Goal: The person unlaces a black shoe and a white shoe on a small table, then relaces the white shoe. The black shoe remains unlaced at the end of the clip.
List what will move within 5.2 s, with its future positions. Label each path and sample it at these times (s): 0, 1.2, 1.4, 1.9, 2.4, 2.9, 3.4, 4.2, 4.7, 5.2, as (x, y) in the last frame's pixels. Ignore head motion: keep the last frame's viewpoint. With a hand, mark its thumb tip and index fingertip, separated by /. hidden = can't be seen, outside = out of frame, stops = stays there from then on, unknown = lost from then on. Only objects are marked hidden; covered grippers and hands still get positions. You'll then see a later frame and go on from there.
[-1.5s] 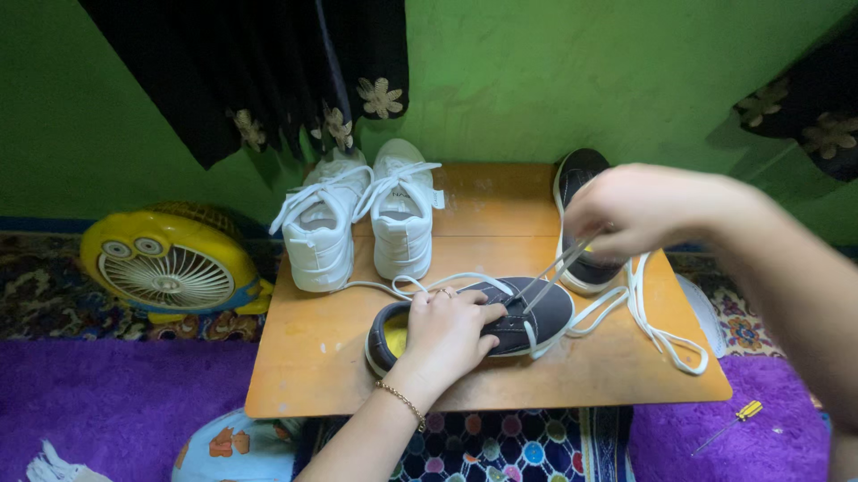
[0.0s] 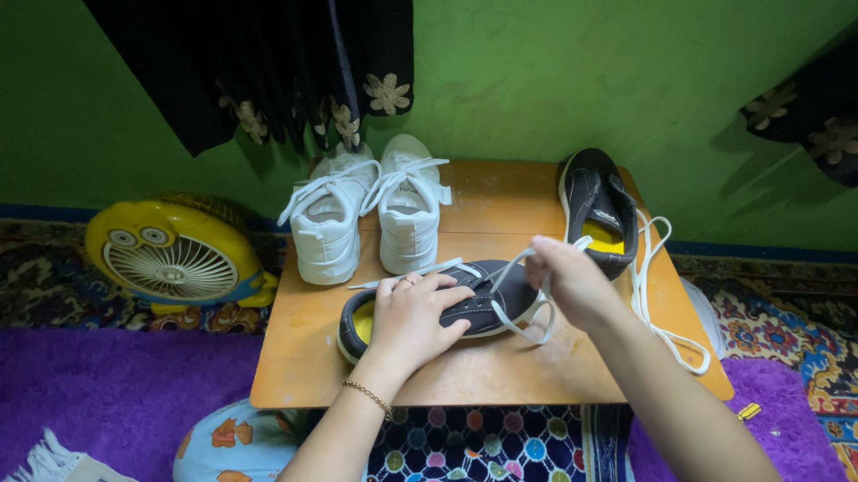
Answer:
white shoelace: (526, 288) (532, 271) (511, 272) (535, 261) (500, 276) (520, 265) (575, 239) (560, 252) (564, 254) (551, 254)
left hand: (465, 325)/(467, 296) (453, 267)/(447, 270) (465, 236)/(467, 227) (488, 321)/(505, 313) (446, 303)/(441, 304) (453, 323)/(455, 274) (455, 330)/(452, 272) (451, 326)/(451, 286) stops
right hand: (535, 240)/(535, 265) (498, 295)/(490, 271) (498, 299)/(492, 281) (509, 284)/(500, 275) (510, 279)/(509, 279) (527, 252)/(516, 250) (620, 205)/(606, 206) (501, 290)/(492, 271) (493, 277)/(504, 286) (540, 238)/(559, 257)

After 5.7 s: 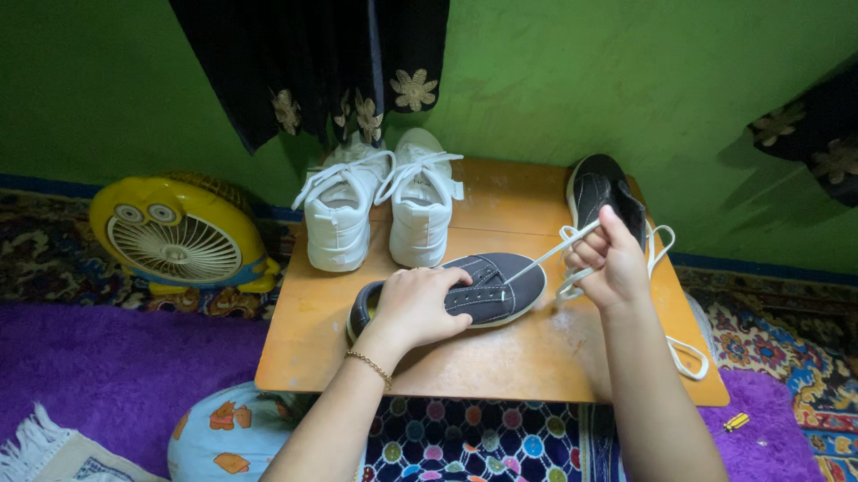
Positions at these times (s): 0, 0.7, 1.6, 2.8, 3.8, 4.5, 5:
black sneaker with yellow insole: (449, 296) (461, 290) (518, 198) (517, 209) stops
white shoelace: (574, 252) (634, 237) (621, 255) (656, 253) (549, 292) (519, 287) (761, 242)
left hand: (466, 319)/(467, 285) (462, 326)/(461, 281) (541, 211)/(530, 201) (590, 321)/(620, 261) (539, 307)/(554, 289) (434, 232)/(433, 208) (459, 300)/(461, 293)
right hand: (608, 210)/(614, 247) (712, 218)/(703, 232) (616, 278)/(629, 278) (670, 293)/(641, 292) (499, 338)/(502, 270) (558, 324)/(543, 340) (759, 240)/(736, 242)

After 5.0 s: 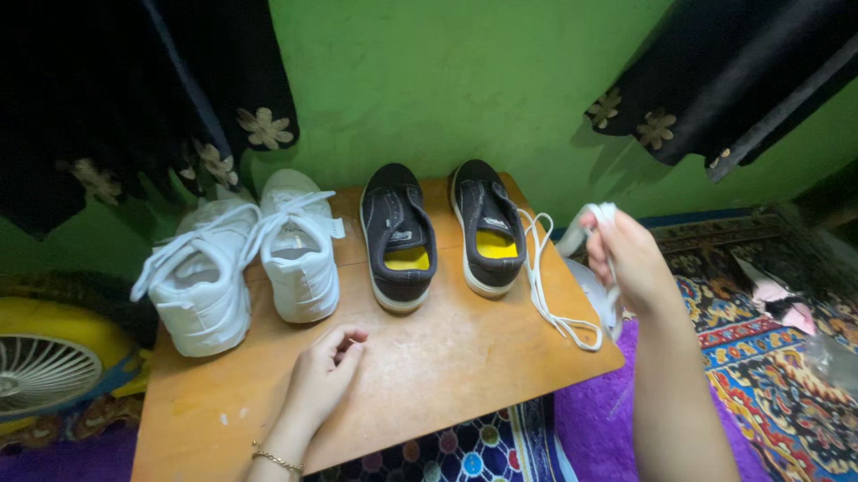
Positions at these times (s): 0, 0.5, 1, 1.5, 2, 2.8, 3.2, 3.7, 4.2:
black sneaker with yellow insole: (398, 237) (398, 237) (398, 237) (397, 238) (404, 235) (400, 233) (409, 240) (426, 230) (426, 231)
white shoelace: (595, 234) (540, 265) (537, 260) (524, 218) (546, 268) stops
white shoelace: (547, 292) (544, 279) (545, 290) (530, 246) (554, 280) stops
white sneaker: (298, 248) (298, 248) (298, 248) (298, 248) (298, 248) (298, 248) (306, 240) (321, 239) (335, 333)
left hand: (359, 348)/(361, 338) (357, 346)/(359, 340) (357, 347)/(361, 340) (406, 303)/(373, 253) (417, 303)/(385, 250) (350, 315)/(348, 282) (345, 284)/(317, 264) (342, 305)/(315, 296) (286, 395)/(273, 388)
right hand: (603, 222)/(588, 227) (529, 290)/(542, 262) (513, 232)/(533, 208) (497, 197)/(514, 177) (525, 198)/(529, 176) (394, 289)/(399, 259) (408, 290)/(416, 271) (428, 278)/(436, 262) (428, 278)/(436, 263)

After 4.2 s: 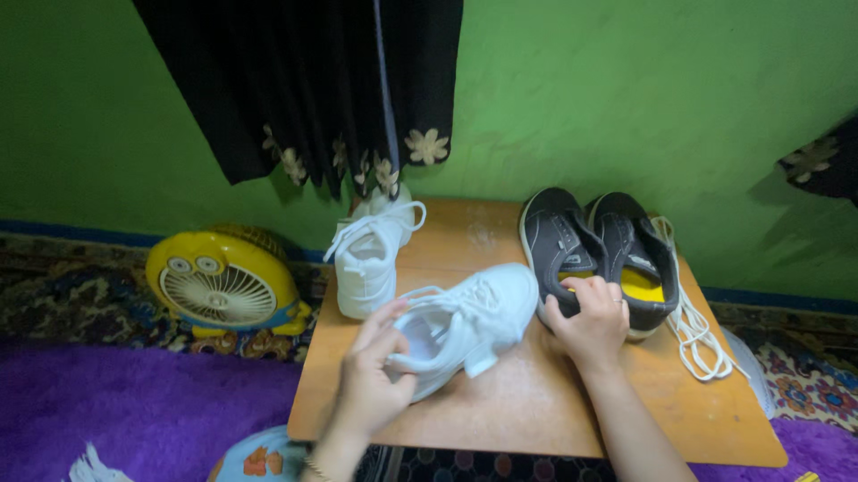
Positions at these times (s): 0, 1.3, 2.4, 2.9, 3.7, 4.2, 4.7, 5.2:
black sneaker with yellow insole: (562, 252) (546, 262) stops
white sneaker: (459, 325) (459, 363) (467, 358) (460, 360) (465, 359) (461, 359) stops
white sneaker's lace: (463, 300) (462, 335) (556, 312) (473, 332) (522, 279) (480, 314) (458, 318) (457, 320)
left hand: (409, 366)/(402, 356) (436, 296)/(426, 302) (433, 298)/(424, 304) (434, 298)/(431, 296) (436, 306)/(431, 294) (440, 315)/(440, 315) (446, 319)/(439, 307) (439, 339)/(424, 348)
right hand: (551, 298)/(563, 286) (479, 341)/(487, 346) (707, 299)/(703, 314) (500, 333)/(500, 315) (583, 244)/(576, 239) (509, 296)/(525, 293) (484, 341)/(484, 317) (464, 354)/(472, 343)

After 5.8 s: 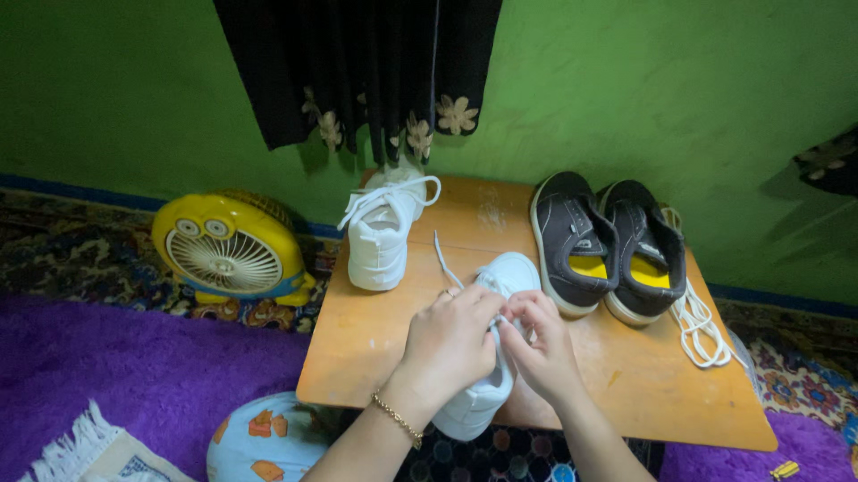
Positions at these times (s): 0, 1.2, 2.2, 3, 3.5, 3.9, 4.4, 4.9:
white sneaker's lace: (485, 288) (546, 322) (526, 316) (492, 297) (500, 304) (496, 299) (504, 299) (500, 293)
left hand: (489, 331)/(498, 313) (482, 309)/(472, 311) (478, 303)/(476, 281) (485, 309)/(474, 312) (485, 311)/(481, 304) (489, 316)/(481, 301) (490, 316)/(481, 300) (485, 310)/(477, 298)
right hand: (503, 327)/(507, 324) (689, 319)/(683, 336) (580, 312)/(586, 298) (497, 307)/(500, 304) (524, 314)/(521, 319) (502, 307)/(501, 296) (528, 281)/(524, 287) (516, 288)/(515, 269)

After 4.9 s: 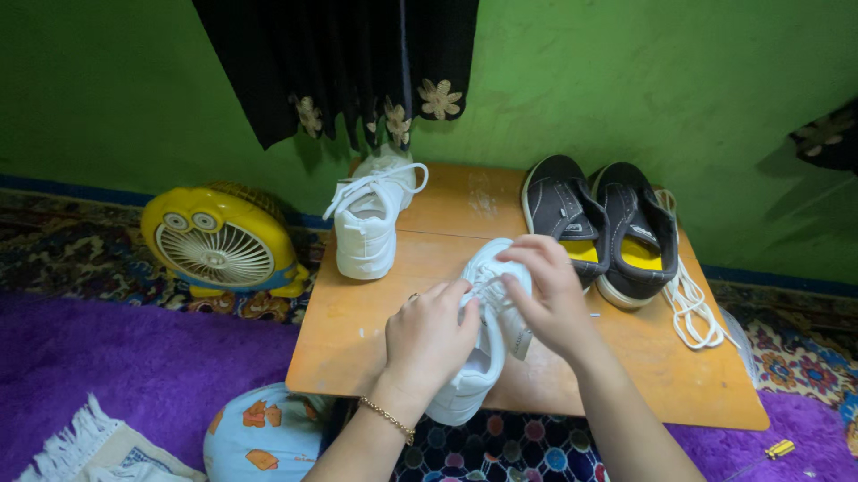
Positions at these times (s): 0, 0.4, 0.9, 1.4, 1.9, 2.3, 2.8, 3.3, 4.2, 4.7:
white sneaker's lace: (489, 285) (481, 287) (508, 285) (482, 288) (482, 285) (516, 282) (493, 284) (485, 286) (515, 294) (489, 300)
left hand: (475, 303)/(467, 291) (475, 302)/(469, 291) (476, 303)/(468, 290) (477, 304)/(470, 290) (477, 304)/(470, 292) (478, 305)/(470, 293) (479, 304)/(469, 293) (479, 305)/(470, 290) (476, 302)/(468, 291) (458, 318)/(468, 280)
right hand: (505, 280)/(504, 261) (486, 289)/(490, 282) (550, 262)/(551, 264) (488, 298)/(484, 285) (494, 294)/(498, 293) (575, 249)/(577, 251) (530, 289)/(510, 271) (493, 295)/(485, 282) (563, 270)/(563, 264) (490, 328)/(503, 321)

